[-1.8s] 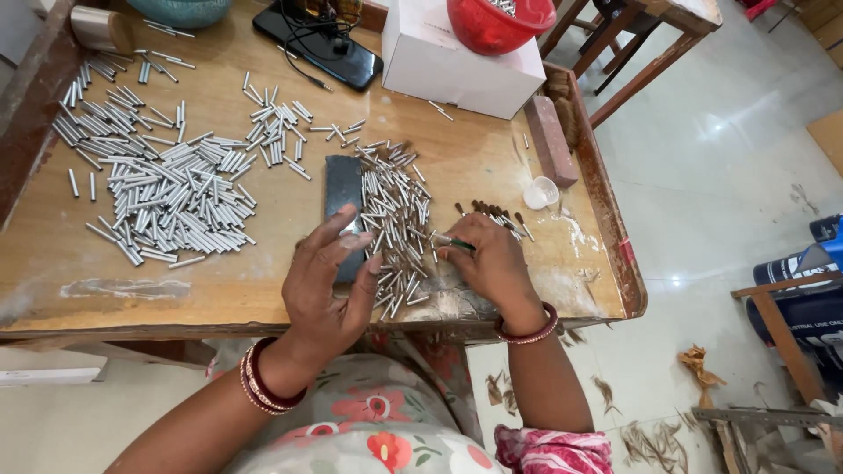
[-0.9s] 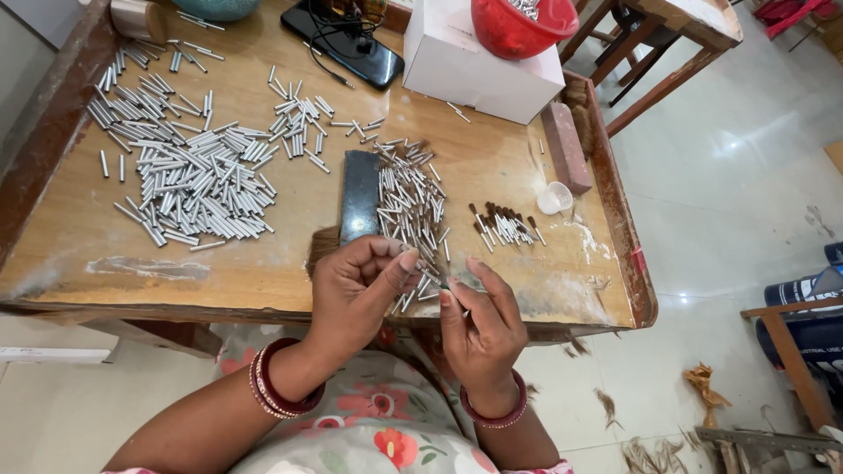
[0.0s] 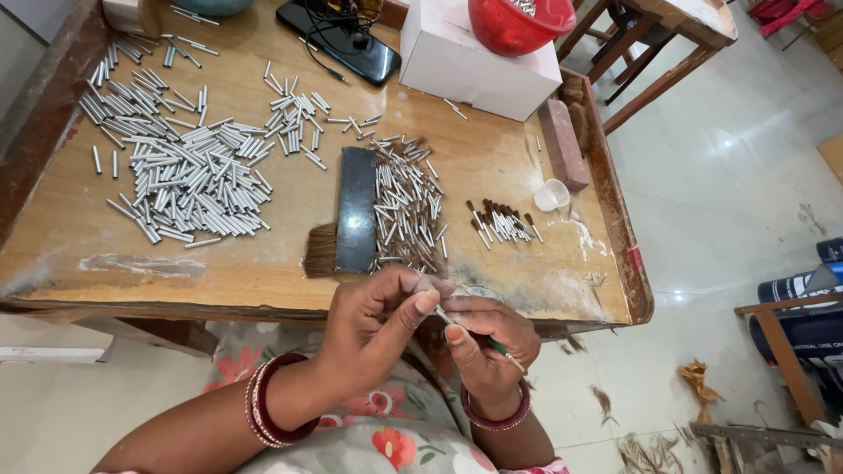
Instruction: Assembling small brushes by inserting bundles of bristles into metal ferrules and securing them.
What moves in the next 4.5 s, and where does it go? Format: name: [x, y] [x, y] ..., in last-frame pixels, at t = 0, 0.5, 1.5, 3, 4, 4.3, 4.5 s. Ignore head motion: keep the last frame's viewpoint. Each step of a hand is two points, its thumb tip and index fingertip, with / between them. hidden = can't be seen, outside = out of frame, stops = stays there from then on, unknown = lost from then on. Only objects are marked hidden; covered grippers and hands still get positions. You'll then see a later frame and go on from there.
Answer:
green-handled thin tool: [498, 348] [476, 348] [456, 284] [466, 357] [478, 266] [474, 264] [478, 278]
metal ferrule with brown bristles: hidden hidden [413, 256] [431, 292] hidden hidden hidden
metal ferrule with brown bristles: hidden hidden hidden hidden [453, 239] [439, 254] [440, 263]
left hand: [426, 296]/[434, 299] [440, 312]/[428, 320] [414, 269]/[417, 267] [436, 307]/[430, 315] [408, 261]/[403, 243] [424, 270]/[425, 252] [427, 278]/[436, 262]
right hand: [451, 328]/[456, 318] [438, 332]/[445, 312] [418, 309]/[467, 243] [439, 322]/[446, 316] [472, 264]/[471, 255] [459, 258]/[459, 249] [449, 278]/[461, 253]

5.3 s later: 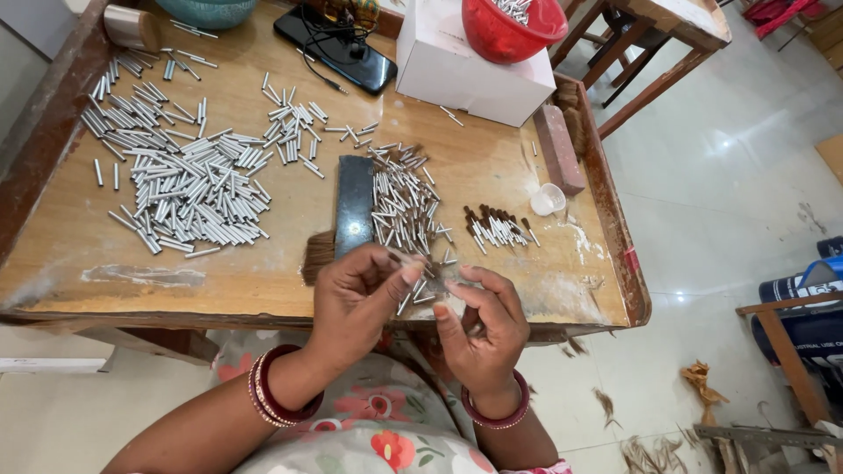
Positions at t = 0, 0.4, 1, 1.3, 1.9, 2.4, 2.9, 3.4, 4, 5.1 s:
green-handled thin tool: [445, 286] [495, 349] [486, 311] [474, 235] [480, 306] [439, 292] hidden hidden [441, 295] [479, 346]
metal ferrule with brown bristles: [404, 262] [430, 301] [455, 278] hidden hidden hidden hidden hidden hidden hidden
metal ferrule with brown bristles: hidden hidden hidden hidden [434, 285] [399, 263] [403, 266] [414, 275] [402, 268] [426, 297]
left hand: [406, 268]/[409, 267] [423, 296]/[426, 301] [429, 297]/[435, 289] [375, 244]/[361, 234] [425, 302]/[423, 287] [398, 271]/[401, 272] [397, 270]/[404, 269] [411, 289]/[419, 292] [405, 276]/[404, 284] [418, 306]/[423, 300]
right hand: [441, 302]/[455, 287] [446, 321]/[452, 311] [459, 290]/[463, 284] [453, 235]/[454, 223] [436, 304]/[447, 280] [437, 295]/[447, 288] [430, 310]/[447, 288] [432, 311]/[463, 257] [441, 301]/[447, 291] [443, 325]/[450, 314]

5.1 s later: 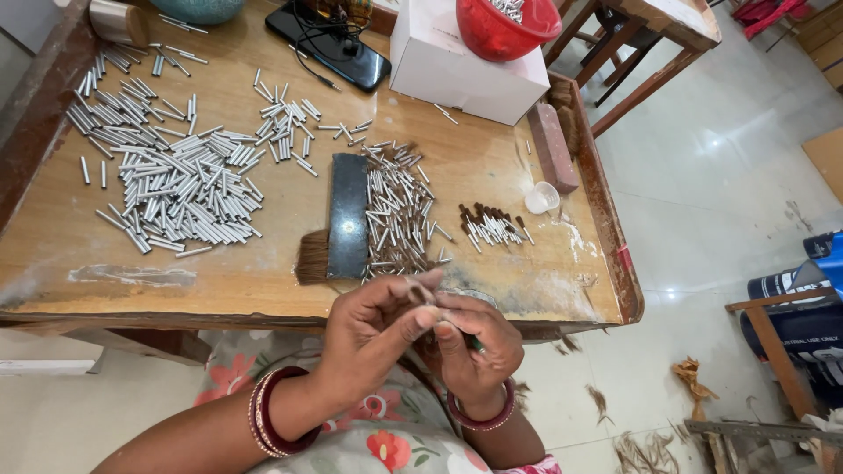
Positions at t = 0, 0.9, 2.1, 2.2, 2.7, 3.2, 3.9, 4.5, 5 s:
green-handled thin tool: [474, 344] [457, 233] [434, 294] [434, 295] [430, 298] [481, 346] [479, 342] [464, 262] [452, 276]
metal ferrule with brown bristles: hidden [439, 221] [395, 267] [396, 267] [398, 277] [418, 301] [427, 293] hidden hidden
metal ferrule with brown bristles: hidden hidden hidden hidden hidden hidden hidden [446, 245] [397, 262]
left hand: [414, 303]/[418, 298] [381, 260]/[370, 235] [394, 276]/[396, 275] [395, 276]/[395, 275] [399, 285]/[401, 290] [414, 311]/[418, 304] [436, 317]/[433, 316] [374, 248]/[365, 232] [403, 278]/[401, 268]
right hand: [438, 323]/[446, 312] [447, 236]/[454, 227] [435, 299]/[442, 291] [433, 300]/[440, 291] [433, 302]/[441, 293] [439, 325]/[441, 312] [442, 317]/[445, 305] [449, 260]/[455, 256] [443, 303]/[440, 279]

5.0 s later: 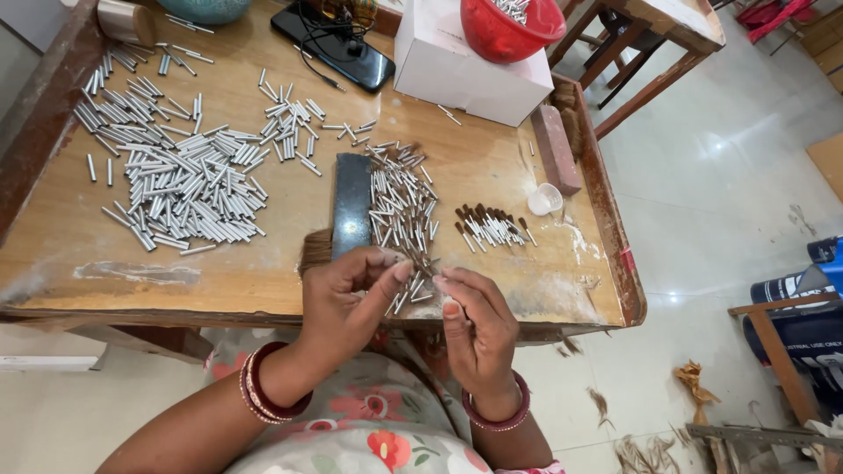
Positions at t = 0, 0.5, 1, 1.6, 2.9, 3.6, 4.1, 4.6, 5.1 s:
green-handled thin tool: [455, 276] [440, 293] hidden hidden [467, 281] [434, 288] [476, 337] [483, 354] [498, 282]
metal ferrule with brown bristles: [400, 261] [409, 270] [426, 290] [426, 291] hidden hidden hidden hidden hidden
metal ferrule with brown bristles: hidden hidden hidden hidden [427, 272] [390, 255] [425, 294] [428, 289] [480, 259]
left hand: [406, 277]/[404, 267] [402, 269]/[406, 270] [419, 296]/[416, 291] [417, 299]/[424, 295] [415, 292]/[422, 277] [392, 263]/[394, 262] [431, 311]/[426, 301] [409, 297]/[416, 295] [409, 276]/[403, 242]
right hand: [445, 301]/[443, 278] [444, 294]/[450, 286] [438, 317]/[446, 304] [440, 320]/[449, 308] [432, 285]/[442, 269] [439, 296]/[450, 291] [439, 317]/[445, 305] [438, 322]/[445, 311] [479, 262]/[479, 257]

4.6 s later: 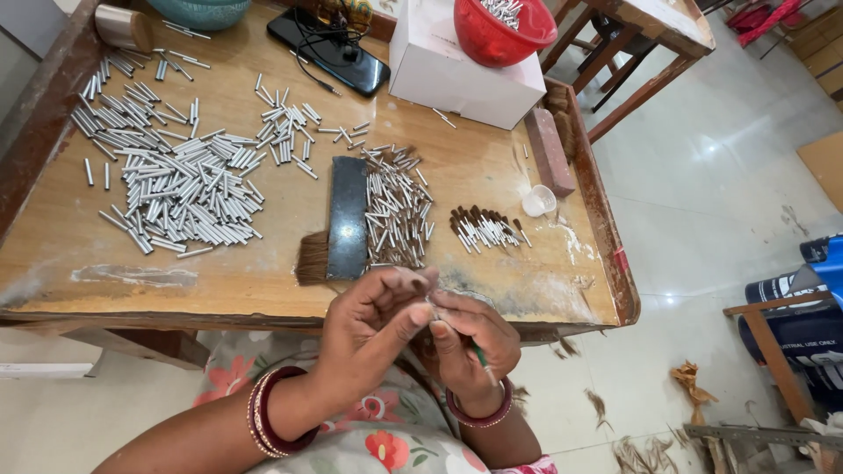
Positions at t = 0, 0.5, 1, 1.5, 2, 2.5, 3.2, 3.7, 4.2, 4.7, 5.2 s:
green-handled thin tool: [479, 355] [494, 284] [446, 235] [464, 303] [434, 289] [442, 289] [486, 343] [470, 351] [500, 254] [473, 295] [438, 294]
metal ferrule with brown bristles: [424, 292] [476, 262] hidden hidden hidden hidden hidden hidden hidden hidden hidden
metal ferrule with brown bristles: hidden hidden hidden [431, 289] [391, 254] [406, 269] [424, 299] [428, 298] [485, 240] hidden hidden
metal ferrule with brown bristles: hidden hidden hidden [447, 247] [447, 247] [447, 247] [447, 247] [447, 247] [447, 247] [433, 270] [393, 260]
left hand: [406, 300]/[412, 298] [405, 279]/[400, 246] [371, 246]/[364, 239] [420, 302]/[425, 290] [391, 260]/[393, 259] [402, 275]/[403, 276] [412, 300]/[424, 294] [430, 313]/[433, 310] [377, 249]/[358, 217] [411, 282]/[412, 271] [391, 267]/[395, 265]
right hand: [435, 324]/[441, 314] [475, 265]/[475, 260] [439, 244]/[444, 236] [427, 303]/[441, 292] [440, 296]/[446, 284] [435, 309]/[446, 293] [445, 324]/[449, 312] [440, 326]/[449, 317] [490, 250]/[490, 243] [442, 277]/[454, 270] [444, 302]/[451, 290]

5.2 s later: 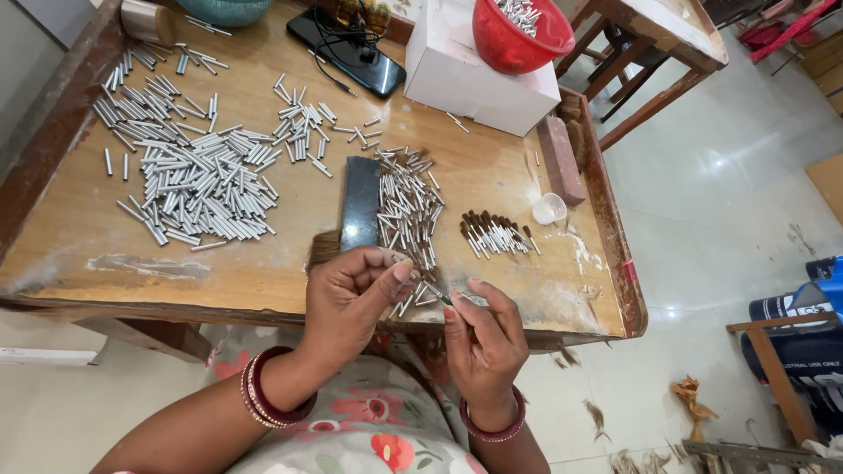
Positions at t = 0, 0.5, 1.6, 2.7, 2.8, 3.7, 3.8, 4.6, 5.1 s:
green-handled thin tool: [445, 299] [441, 304] [471, 374] [467, 324] [460, 330] [441, 302] [441, 303] [495, 366] [474, 362]
metal ferrule with brown bristles: [403, 263] [405, 272] [434, 305] hidden hidden hidden hidden hidden hidden
metal ferrule with brown bristles: hidden hidden hidden [438, 285] [435, 285] [402, 269] [403, 270] [426, 310] [433, 305]
left hand: [400, 270]/[404, 268] [406, 281]/[408, 280] [438, 326]/[433, 335] [428, 294]/[429, 283] [425, 293]/[429, 284] [404, 278]/[403, 282] [406, 278]/[405, 282] [422, 310]/[426, 313] [433, 322]/[427, 334]
right hand: [451, 307]/[459, 295] [446, 310]/[454, 298] [438, 334]/[454, 331] [442, 292]/[467, 277] [434, 299]/[454, 288] [448, 307]/[454, 300] [445, 307]/[453, 299] [445, 338]/[450, 328] [437, 348]/[445, 340]

